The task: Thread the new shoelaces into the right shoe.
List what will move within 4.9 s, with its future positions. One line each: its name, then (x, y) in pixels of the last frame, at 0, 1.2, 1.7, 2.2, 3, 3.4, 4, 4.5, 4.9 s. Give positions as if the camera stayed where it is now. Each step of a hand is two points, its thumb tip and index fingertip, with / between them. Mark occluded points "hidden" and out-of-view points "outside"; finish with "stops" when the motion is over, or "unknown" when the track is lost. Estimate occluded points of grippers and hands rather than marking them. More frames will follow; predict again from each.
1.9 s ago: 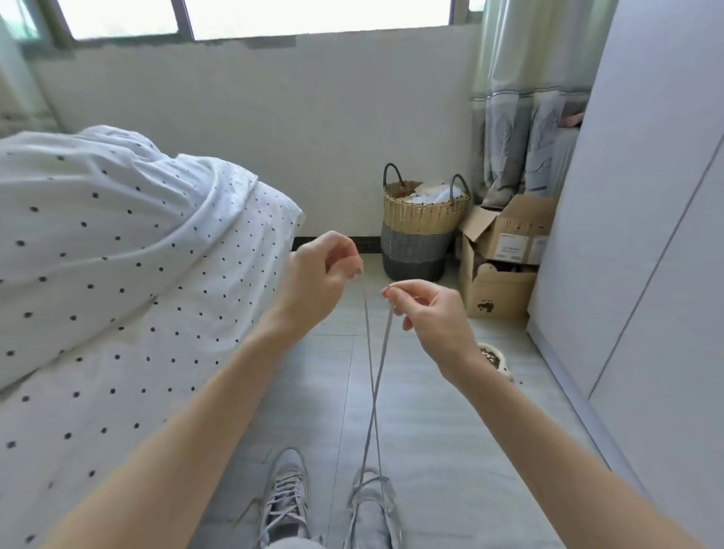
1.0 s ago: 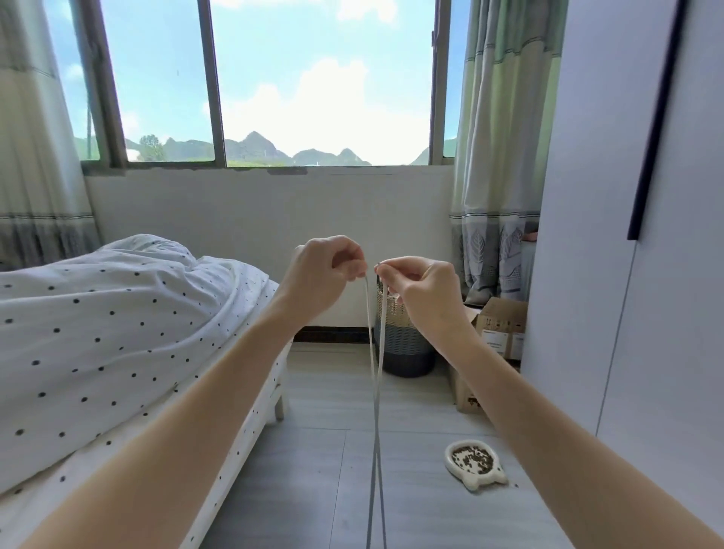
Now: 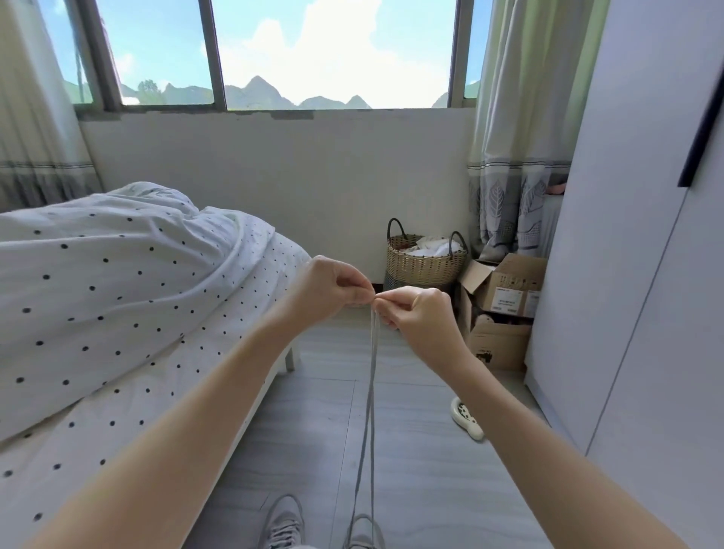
off-white flat shoelace: (371, 408) (369, 381) (375, 432) outside outside outside outside outside outside
white and beige sneaker: (364, 535) (364, 535) (364, 535) (364, 535) outside outside outside outside outside
left hand: (369, 296)/(373, 294) (378, 351)/(383, 358) (380, 389)/(385, 397) outside (353, 547)/outside outside outside outside outside
right hand: (373, 300)/(368, 300) (360, 255)/(363, 257) (392, 326)/(391, 330) (415, 532)/(415, 537) outside outside outside outside outside

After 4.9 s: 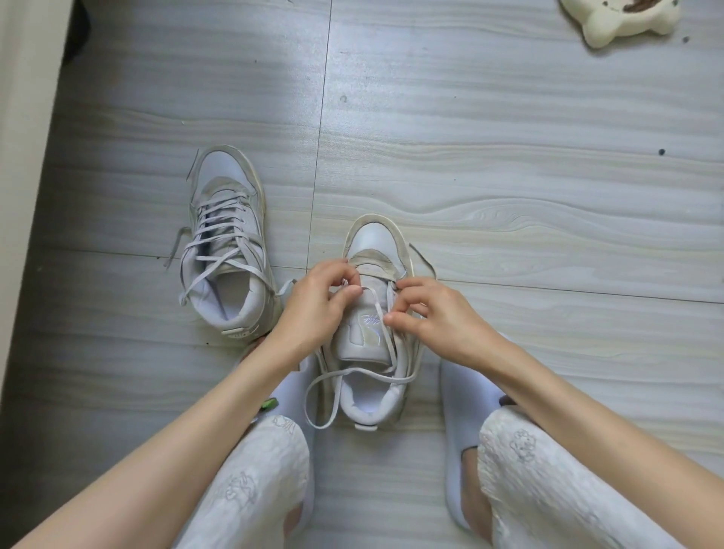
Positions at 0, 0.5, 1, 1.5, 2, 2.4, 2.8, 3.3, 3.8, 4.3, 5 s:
off-white flat shoelace: (379, 311) (368, 339) (396, 283) (369, 352) (369, 307) (377, 287) (385, 286) (381, 287) (379, 231) (393, 229) (422, 233)
white and beige sneaker: (372, 323) (372, 323) (372, 323) (372, 323) (372, 323) (372, 323) (372, 323) (385, 317) (417, 274) (427, 271) (427, 271)
left hand: (355, 286)/(358, 289) (350, 311)/(361, 303) (350, 288)/(371, 294) (376, 305)/(390, 311) (352, 322)/(377, 339) (271, 269)/(278, 297) (282, 303)/(279, 331) (357, 310)/(356, 316) (300, 179)/(313, 186) (265, 229)/(285, 238) (406, 237)/(409, 230)
right hand: (381, 319)/(391, 326) (391, 289)/(406, 321) (414, 249)/(410, 273) (405, 332)/(382, 343) (372, 308)/(369, 313) (481, 261)/(495, 284) (493, 267)/(526, 284) (398, 294)/(417, 275) (422, 260)/(420, 256) (502, 250)/(491, 256) (442, 222)/(450, 244)

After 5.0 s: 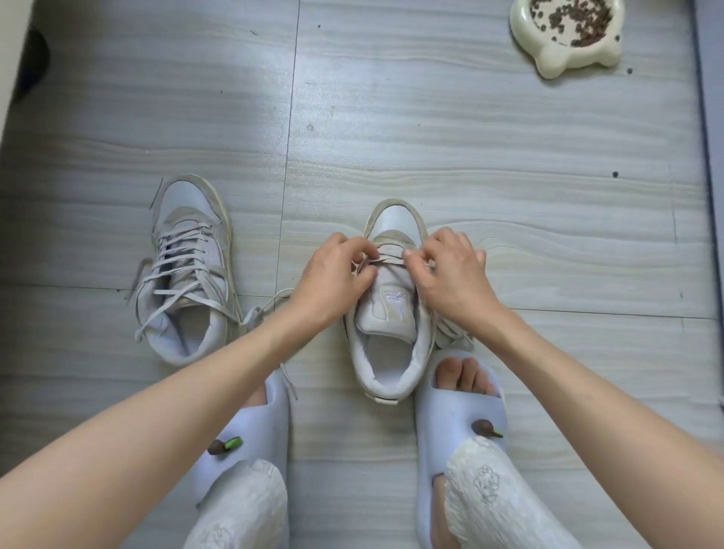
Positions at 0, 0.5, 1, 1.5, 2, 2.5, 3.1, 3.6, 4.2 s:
off-white flat shoelace: (388, 259) (366, 250) (372, 229) (394, 223) (343, 256) (393, 240) (395, 226) (397, 239) (385, 222)
left hand: (372, 264)/(375, 256) (344, 241)/(344, 241) (300, 253)/(299, 254) (293, 260)/(292, 265) (331, 247)/(325, 255) (334, 268)/(330, 278) (391, 228)/(384, 214) (300, 247)/(294, 264) (341, 250)/(348, 251)
right hand: (407, 248)/(416, 270) (376, 260)/(377, 235) (433, 209)/(415, 215) (471, 197)/(470, 182) (348, 270)/(350, 256) (443, 205)/(427, 203) (407, 218)/(388, 206) (477, 228)/(465, 221) (418, 246)/(417, 247)

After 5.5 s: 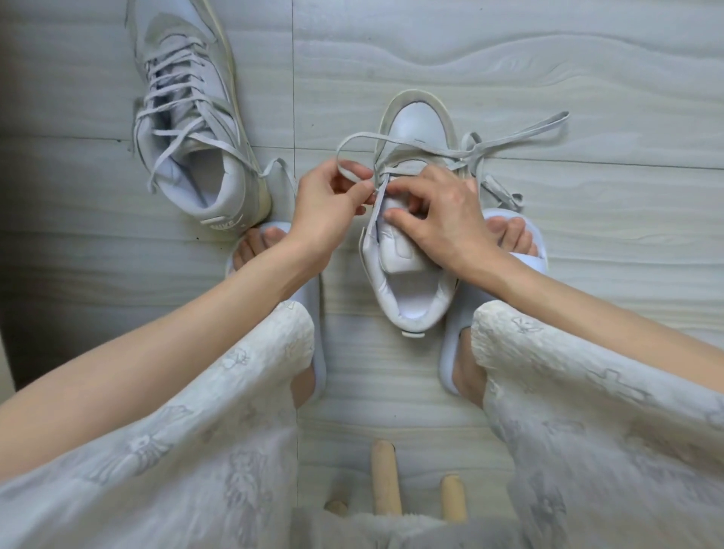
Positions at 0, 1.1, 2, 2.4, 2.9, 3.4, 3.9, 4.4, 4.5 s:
off-white flat shoelace: (424, 147) (385, 180) (419, 153) (422, 153) (406, 165) (430, 153) (401, 148) (398, 117) (392, 114)
white and beige sneaker: (409, 221) (419, 211) (427, 195) (415, 179) (396, 186) (398, 185) (385, 163) (378, 129) (376, 129)
left hand: (367, 184)/(366, 176) (311, 160)/(287, 184) (298, 113)/(295, 139) (351, 155)/(347, 193) (354, 136)/(348, 169) (364, 153)/(358, 163) (337, 142)/(333, 121) (323, 130)/(360, 122) (326, 134)/(361, 132)
right hand: (383, 207)/(381, 187) (480, 146)/(489, 144) (516, 130)/(511, 150) (536, 94)/(548, 120) (463, 175)/(470, 185) (573, 111)/(599, 124) (451, 177)/(473, 206) (450, 113)/(440, 119) (422, 105)/(417, 114)

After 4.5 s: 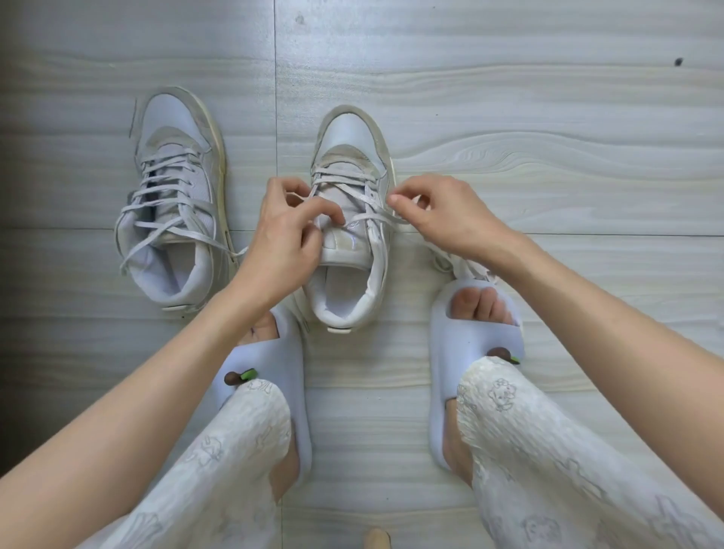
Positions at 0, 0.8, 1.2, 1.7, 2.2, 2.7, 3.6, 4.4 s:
off-white flat shoelace: (364, 204) (391, 185) (430, 167) (380, 147) (374, 161) (376, 162) (416, 180) (385, 198)
left hand: (304, 223)/(337, 219) (316, 218)/(339, 219) (433, 169)/(422, 171) (249, 111)/(243, 125) (207, 114)/(214, 133) (260, 115)/(273, 109) (395, 190)/(401, 187) (379, 195)/(372, 172)
right hand: (389, 196)/(387, 202) (456, 181)/(448, 189) (469, 168)/(455, 167) (527, 190)/(505, 193) (550, 216)/(533, 205) (522, 201)/(500, 194) (429, 171)/(401, 167) (390, 189)/(390, 173)

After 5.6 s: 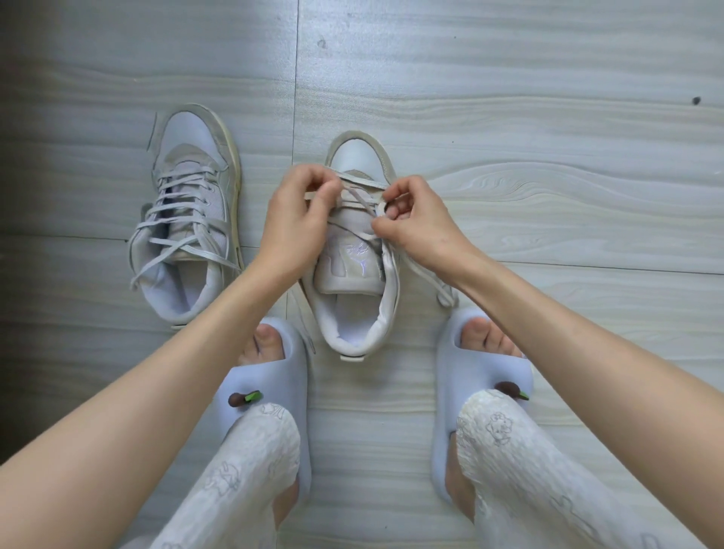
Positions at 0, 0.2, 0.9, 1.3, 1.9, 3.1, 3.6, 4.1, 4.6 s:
off-white flat shoelace: (362, 201) (340, 208) (364, 210) (355, 218) (363, 206) (385, 235) (371, 206) (387, 189) (350, 221)
white and beige sneaker: (354, 246) (353, 246) (350, 247) (350, 247) (362, 244) (374, 267) stops
left hand: (336, 180)/(343, 186) (245, 167)/(262, 180) (345, 200)/(345, 210) (318, 198)/(299, 176) (239, 181)/(228, 204) (344, 228)/(348, 226) (325, 232)/(319, 237) (283, 215)/(283, 217) (328, 215)/(330, 212)
right hand: (375, 223)/(383, 198) (379, 222)/(384, 195) (390, 225)/(392, 204) (390, 223)/(394, 213) (425, 208)/(431, 213) (416, 251)/(402, 222) (410, 179)/(403, 198) (468, 168)/(459, 161) (346, 217)/(346, 215)

